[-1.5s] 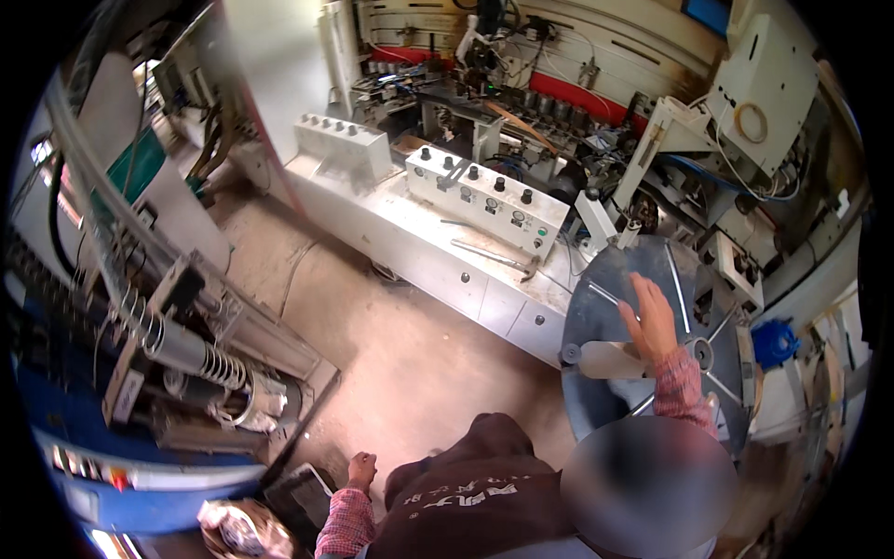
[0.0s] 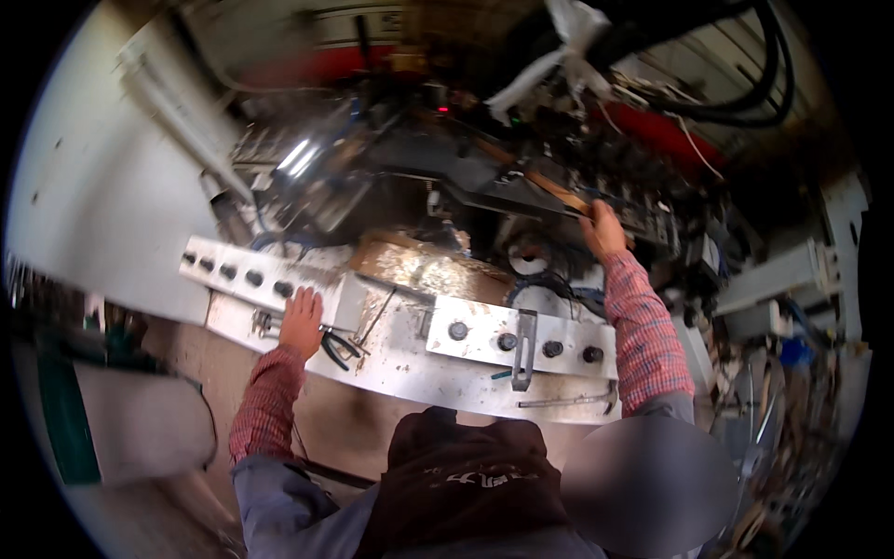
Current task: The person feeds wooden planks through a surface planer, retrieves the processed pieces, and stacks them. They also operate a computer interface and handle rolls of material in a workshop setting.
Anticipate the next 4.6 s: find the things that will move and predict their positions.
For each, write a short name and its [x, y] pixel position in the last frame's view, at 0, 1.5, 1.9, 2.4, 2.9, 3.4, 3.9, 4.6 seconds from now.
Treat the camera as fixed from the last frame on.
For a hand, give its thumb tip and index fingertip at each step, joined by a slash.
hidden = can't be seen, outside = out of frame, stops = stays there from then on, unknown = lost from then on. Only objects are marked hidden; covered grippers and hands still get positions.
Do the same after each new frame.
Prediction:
wood-grain edge banding strip: [553, 189] [615, 391] outside outside outside outside outside outside
left hand: [320, 332]/[316, 296] [377, 378]/[376, 347] [573, 461]/[571, 445] [571, 543]/[571, 537] outside outside outside outside
right hand: [583, 220]/[592, 207] [562, 401]/[567, 404] [559, 538]/[556, 537] outside outside outside outside outside

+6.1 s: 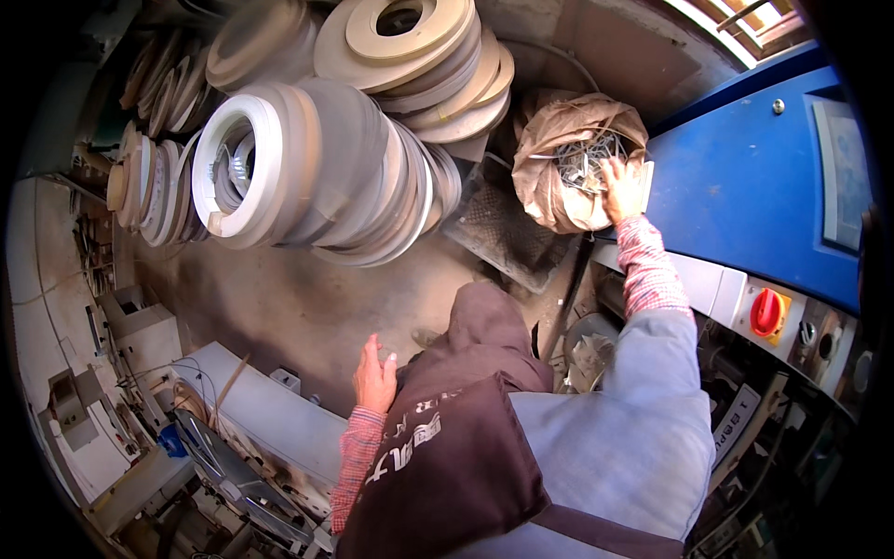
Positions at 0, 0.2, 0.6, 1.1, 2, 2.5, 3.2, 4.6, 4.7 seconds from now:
wood-grain edge banding strip: [576, 154] [559, 171] [559, 171] [548, 145] [603, 161] hidden hidden hidden hidden
left hand: [392, 357]/[375, 334] [394, 355]/[379, 333] [390, 361]/[376, 342] [387, 402]/[375, 392] [391, 386]/[382, 379] [346, 369]/[341, 358] [212, 437]/[204, 439] [102, 264]/[97, 256] [102, 265]/[98, 259]
right hand: [605, 191]/[599, 163] [552, 241]/[555, 221] [552, 216]/[566, 198] [514, 175]/[525, 159] [562, 173]/[560, 170] [495, 230]/[494, 233] [329, 330]/[333, 322] [200, 278]/[205, 273] [197, 272]/[203, 268]

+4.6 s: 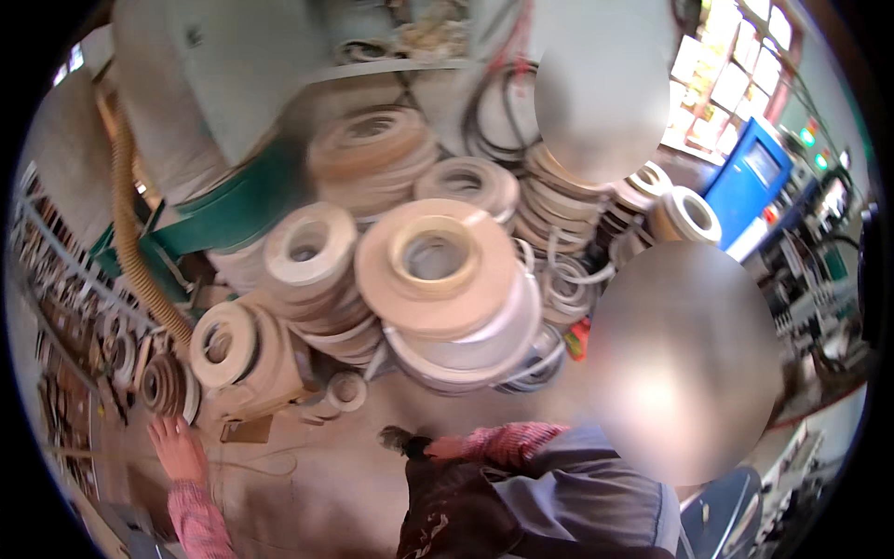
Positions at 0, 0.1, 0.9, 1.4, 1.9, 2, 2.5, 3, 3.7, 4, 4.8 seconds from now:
left hand: [191, 441]/[176, 420] [169, 445]/[155, 429] outside [298, 556]/[305, 555] [213, 518]/[218, 518] [196, 514]/[201, 514] [101, 470]/[100, 472] unknown
right hand: [429, 463]/[427, 457] [412, 458]/[413, 453] [270, 459]/[272, 455] [212, 449]/[215, 446] [164, 443]/[167, 441] [158, 438]/[161, 436] [138, 428]/[142, 427] [146, 396]/[150, 397] [84, 393]/[86, 393] [88, 402]/[90, 401] [79, 439]/[80, 437]

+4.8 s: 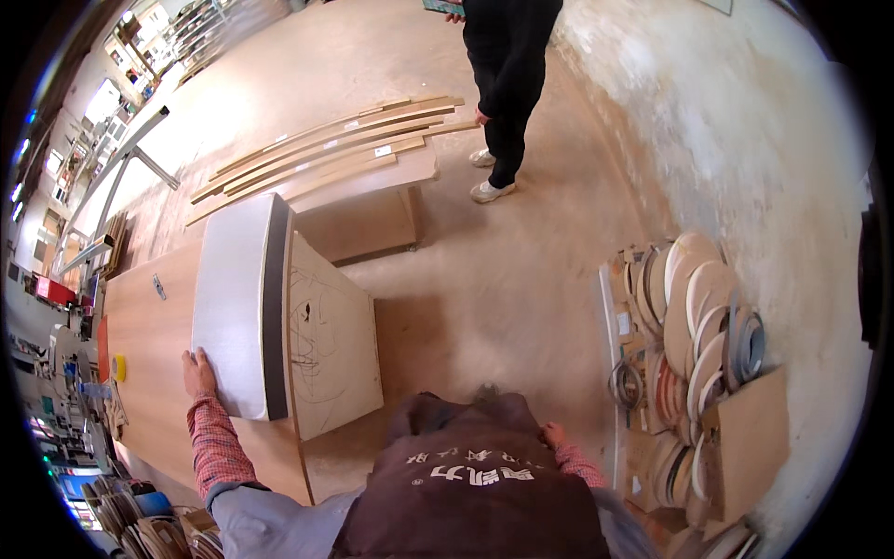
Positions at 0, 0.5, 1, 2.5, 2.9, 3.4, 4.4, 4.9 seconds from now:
left hand: [198, 349]/[187, 350] [199, 367]/[194, 372] [202, 381]/[201, 385] [218, 231]/[212, 238] [223, 236]/[216, 239] [217, 235]/[214, 250] [220, 238]/[214, 243] [221, 228]/[214, 237]
right hand: [539, 425]/[537, 431] [532, 353]/[532, 358] [455, 263]/[457, 269] [445, 215]/[448, 219] [440, 223]/[445, 225] [421, 225]/[427, 228] [426, 225]/[432, 227] [428, 221]/[435, 226]

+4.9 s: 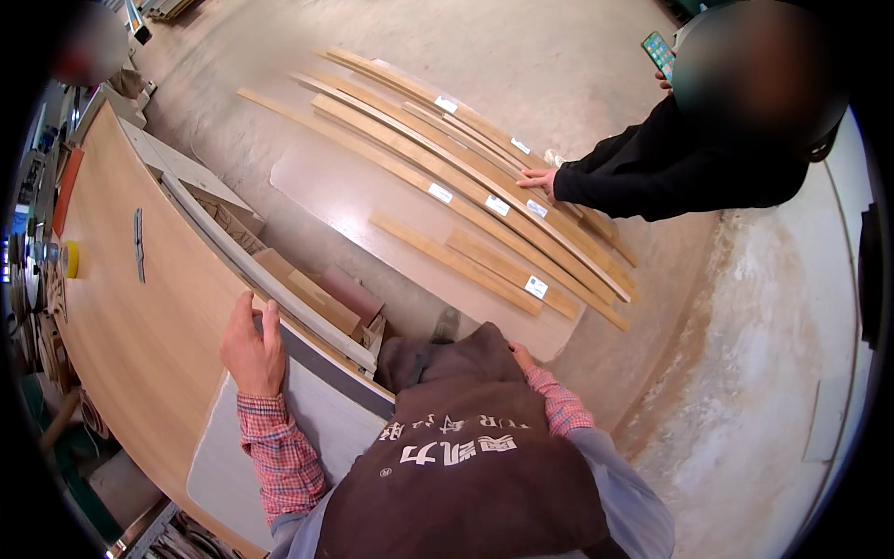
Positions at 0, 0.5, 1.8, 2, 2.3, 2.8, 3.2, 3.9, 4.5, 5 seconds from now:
left hand: [269, 305]/[250, 294] [269, 305]/[252, 294] [295, 289]/[284, 294] [292, 298]/[284, 298] [255, 301]/[247, 291] [255, 302]/[247, 293] [254, 304]/[243, 296] [258, 304]/[246, 297] [263, 304]/[252, 299] [286, 292]/[276, 300]
right hand: [499, 346]/[499, 349] [498, 345]/[499, 348] [532, 185]/[529, 190] [521, 269]/[520, 270] [478, 334]/[481, 332] [481, 336]/[484, 335] [488, 341]/[489, 342] [492, 340]/[492, 340] [496, 344]/[494, 343] [540, 208]/[519, 212]

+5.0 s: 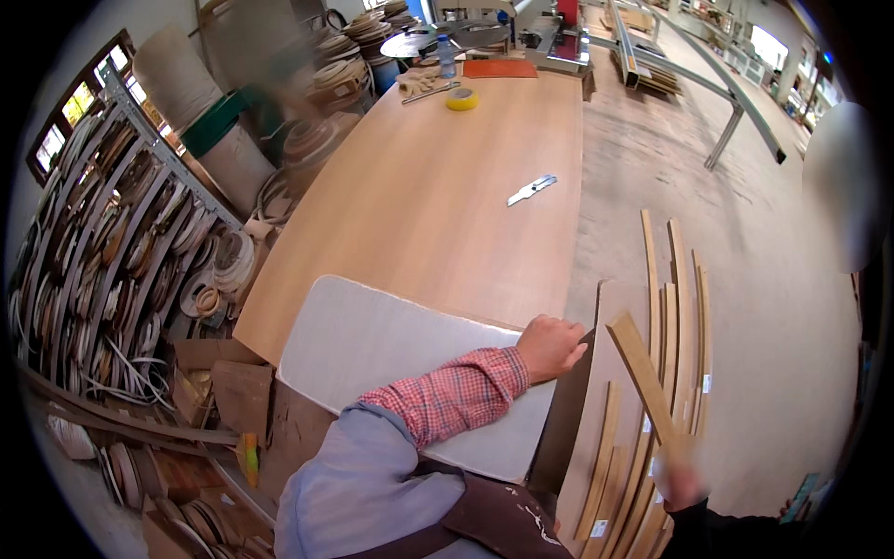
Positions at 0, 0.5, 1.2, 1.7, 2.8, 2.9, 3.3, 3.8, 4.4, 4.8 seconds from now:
short narrow wooden plank: [654, 398] [654, 398] [654, 398] [654, 398] [620, 475] [605, 491] [497, 555] [256, 445] [182, 362] [199, 323]
left hand: [583, 346]/[571, 340] [585, 336]/[575, 336] [400, 379]/[399, 355] [378, 371]/[379, 348] [377, 378]/[380, 352] [379, 377]/[381, 352] [415, 443]/[409, 413] [269, 462]/[282, 458] [194, 368]/[203, 370] [208, 330]/[217, 334]
right hand: [669, 487]/[661, 476] [670, 486]/[659, 476] [483, 541]/[483, 543] [568, 504]/[577, 499] [603, 496]/[609, 492] [592, 503]/[592, 499] outside/[525, 550] [277, 493]/[281, 487] [209, 382]/[211, 395] [215, 346]/[217, 353]

